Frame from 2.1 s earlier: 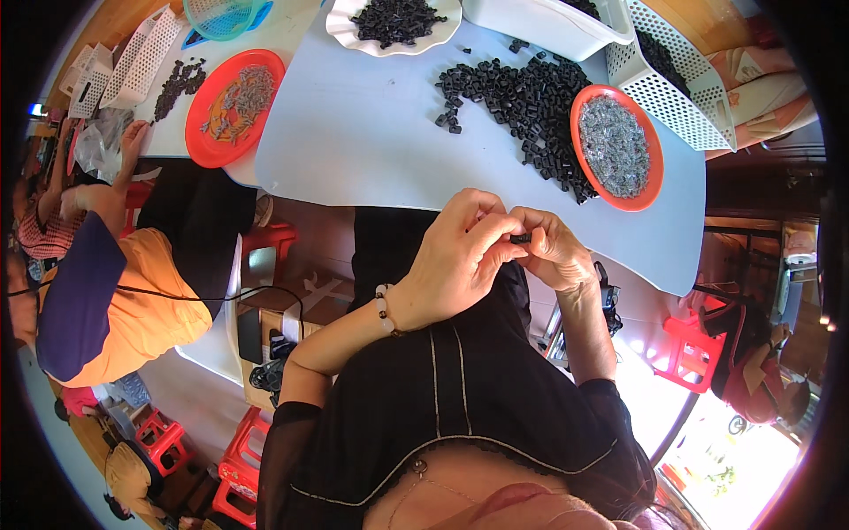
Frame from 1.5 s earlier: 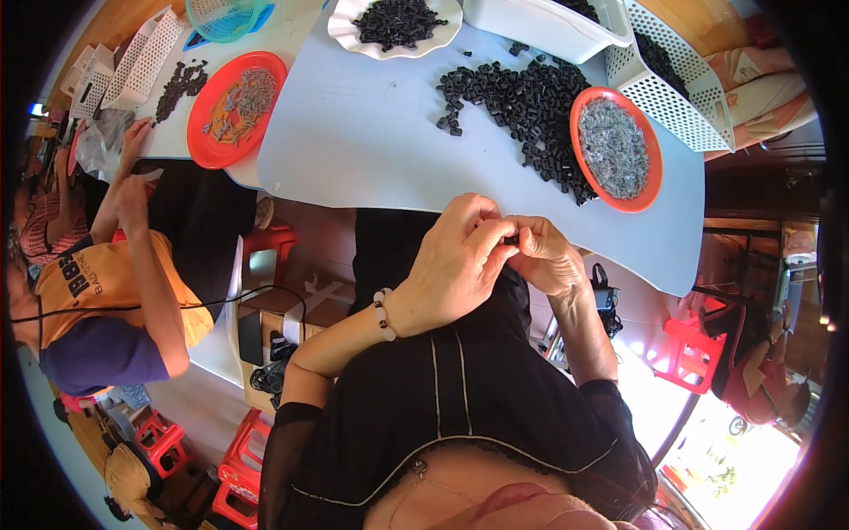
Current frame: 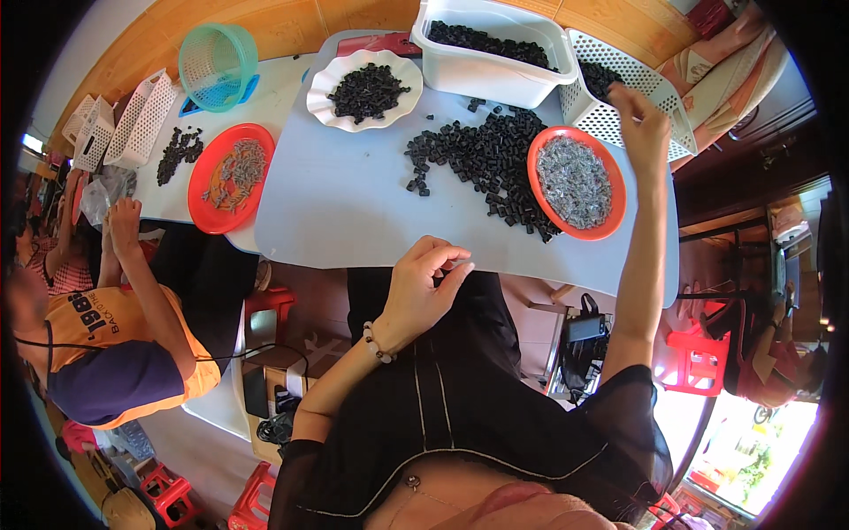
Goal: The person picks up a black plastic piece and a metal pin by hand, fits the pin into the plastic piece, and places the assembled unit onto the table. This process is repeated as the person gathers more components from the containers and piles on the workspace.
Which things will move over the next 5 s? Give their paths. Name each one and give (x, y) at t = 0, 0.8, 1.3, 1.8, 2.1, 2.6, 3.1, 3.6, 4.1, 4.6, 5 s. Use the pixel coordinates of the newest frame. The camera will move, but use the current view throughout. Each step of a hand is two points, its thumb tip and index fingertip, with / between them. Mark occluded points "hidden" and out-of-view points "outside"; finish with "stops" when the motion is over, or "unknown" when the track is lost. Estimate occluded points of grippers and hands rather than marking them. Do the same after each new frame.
black plastic piece: hidden (425, 192) (464, 228) (443, 236) (449, 240) (457, 246) (457, 248) (478, 238) (533, 212) (583, 187) (581, 185)
small metal pin: hidden hidden hidden hidden hidden hidden hidden (555, 187) (577, 185) (586, 190) hidden
left hand: (467, 266)/(465, 255) (455, 266)/(457, 260) (449, 246)/(445, 223) (447, 246)/(449, 228) (453, 247)/(456, 232) (461, 255)/(463, 240) (462, 257)/(462, 241) (479, 247)/(478, 231) (566, 178)/(567, 175) (585, 195)/(586, 185) (581, 189)/(577, 182)
right hand: (612, 101)/(609, 93) (436, 197)/(435, 188) (465, 229)/(456, 227) (525, 218)/(522, 208) (581, 184)/(582, 175) (548, 158)/(548, 147) (562, 157)/(564, 155) (560, 183)/(556, 190) (594, 181)/(582, 194) (598, 186)/(585, 199) (590, 184)/(577, 194)

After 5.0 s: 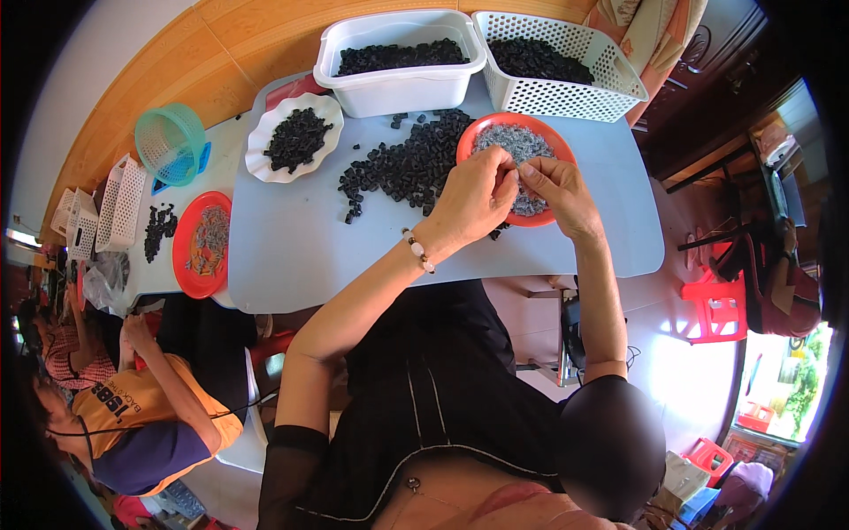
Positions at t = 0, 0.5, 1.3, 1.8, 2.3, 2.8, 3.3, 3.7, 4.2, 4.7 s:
left hand: (514, 176)/(509, 170) (517, 182)/(512, 172) (507, 180)/(504, 174) (517, 174)/(514, 182) (514, 180)/(513, 171) (515, 176)/(519, 190) (516, 175)/(515, 164) (508, 182)/(507, 178) (518, 171)/(522, 190) (518, 172)/(515, 162)
right hand: (524, 168)/(517, 182) (527, 167)/(522, 185) (519, 172)/(518, 186) (527, 166)/(524, 166) (528, 162)/(524, 171) (531, 167)/(530, 170) (530, 163)/(524, 171) (524, 168)/(524, 172) (531, 163)/(530, 169) (543, 165)/(545, 163)

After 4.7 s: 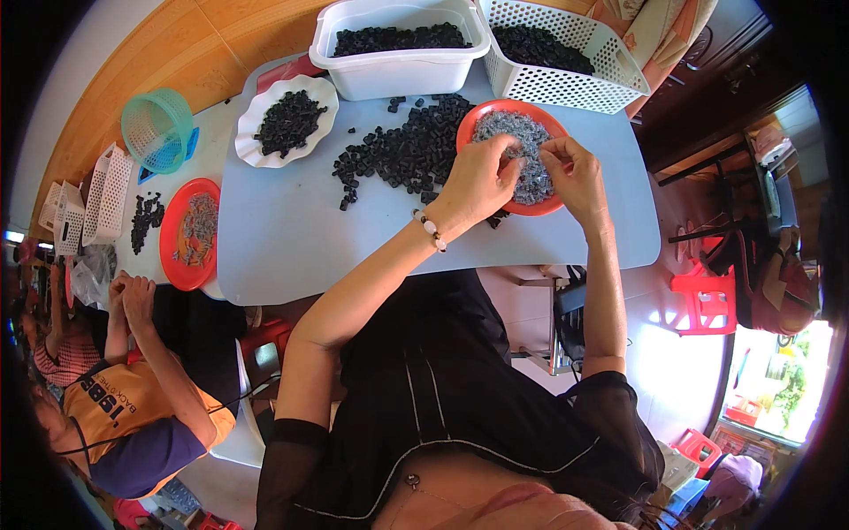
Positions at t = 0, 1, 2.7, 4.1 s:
black plastic piece: hidden hidden (428, 251) (386, 254)
small metal pin: hidden (535, 169) (433, 248) hidden
left hand: (520, 161)/(517, 150) (462, 240)/(462, 232) (428, 262)/(424, 244) (386, 262)/(384, 251)
right hand: (544, 155)/(546, 152) (542, 168)/(546, 164) (438, 246)/(443, 239) (418, 188)/(414, 185)

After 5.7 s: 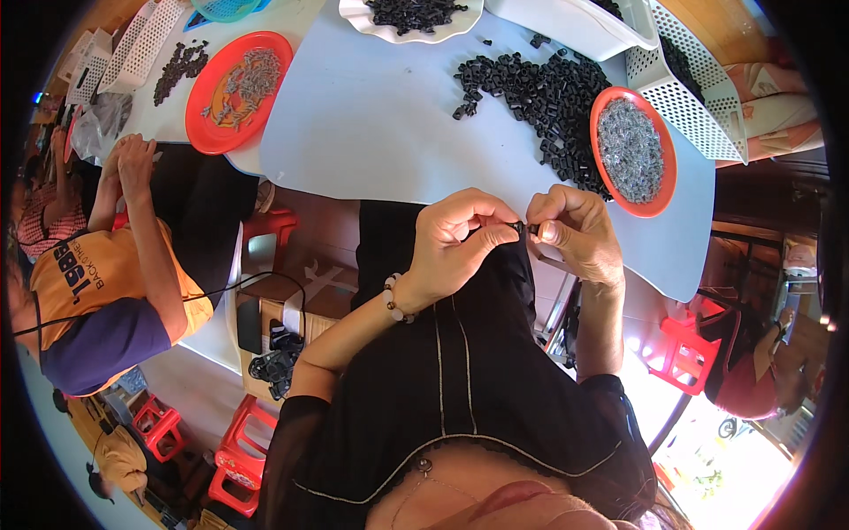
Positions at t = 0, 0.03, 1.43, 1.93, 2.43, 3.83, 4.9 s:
left hand: (512, 232)/(513, 220) (512, 233)/(513, 220) (523, 224)/(519, 215) (528, 225)/(530, 210) (525, 227)/(530, 217) (496, 183)/(501, 177) (498, 182)/(501, 178)
right hand: (541, 228)/(543, 227) (540, 229)/(543, 227) (540, 219)/(530, 219) (553, 215)/(514, 213) (540, 222)/(512, 222) (541, 116)/(539, 106) (539, 126)/(540, 120)

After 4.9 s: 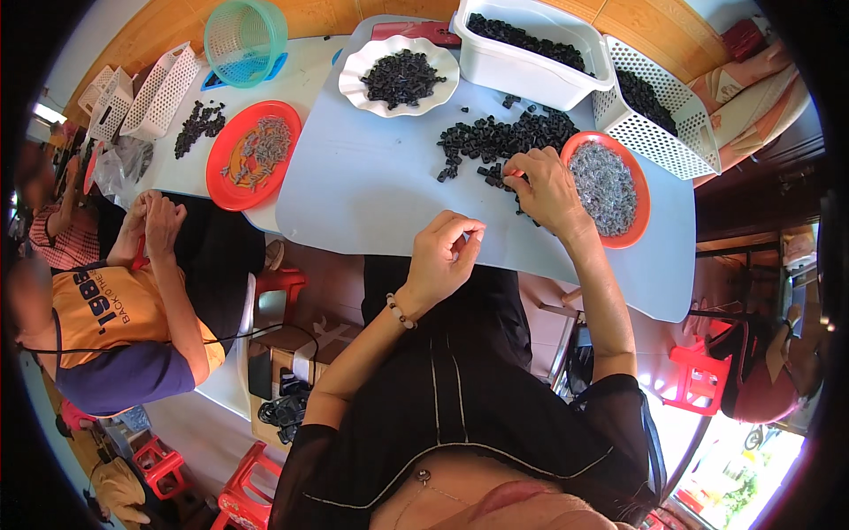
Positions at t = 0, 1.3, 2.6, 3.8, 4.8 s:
black plastic piece: hidden (507, 240) (528, 241) hidden hidden
left hand: (480, 233)/(483, 229) (499, 236)/(508, 235) (521, 234)/(536, 238) (625, 198)/(622, 198) (618, 195)/(614, 199)
right hand: (515, 179)/(515, 174) (616, 224)/(615, 216) (620, 190)/(610, 189) (640, 194)/(630, 191) (629, 198)/(623, 203)

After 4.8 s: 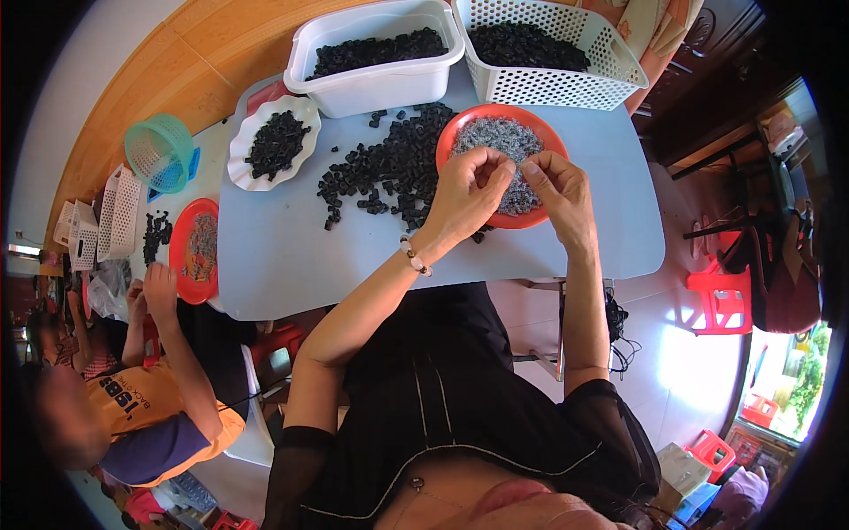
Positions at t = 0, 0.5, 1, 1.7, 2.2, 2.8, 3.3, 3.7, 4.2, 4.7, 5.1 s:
black plastic piece: hidden hidden (469, 192) (405, 252) (392, 255) (387, 260) (372, 280) (364, 279) stops
small metal pin: (519, 164) (499, 174) (477, 186) hidden hidden (390, 256) hidden hidden hidden hidden hidden
black plastic piece: hidden hidden hidden hidden hidden hidden hidden hidden (355, 216) (355, 221) (380, 270)
left hand: (510, 168)/(510, 173) (508, 178)/(509, 183) (470, 197)/(476, 190) (385, 247)/(411, 242) (374, 254)/(394, 252) (374, 261)/(392, 260) (363, 282)/(374, 273) (356, 285)/(365, 277) (356, 283)/(365, 276) (358, 284)/(365, 276) (364, 287)/(365, 274)
right hand: (526, 166)/(524, 172) (534, 155)/(526, 161) (510, 188)/(507, 191) (430, 251)/(431, 244) (414, 263)/(403, 258) (401, 265)/(393, 256) (380, 282)/(368, 267) (348, 208)/(337, 204) (369, 211)/(362, 204) (369, 216)/(360, 210) (382, 277)/(387, 262)

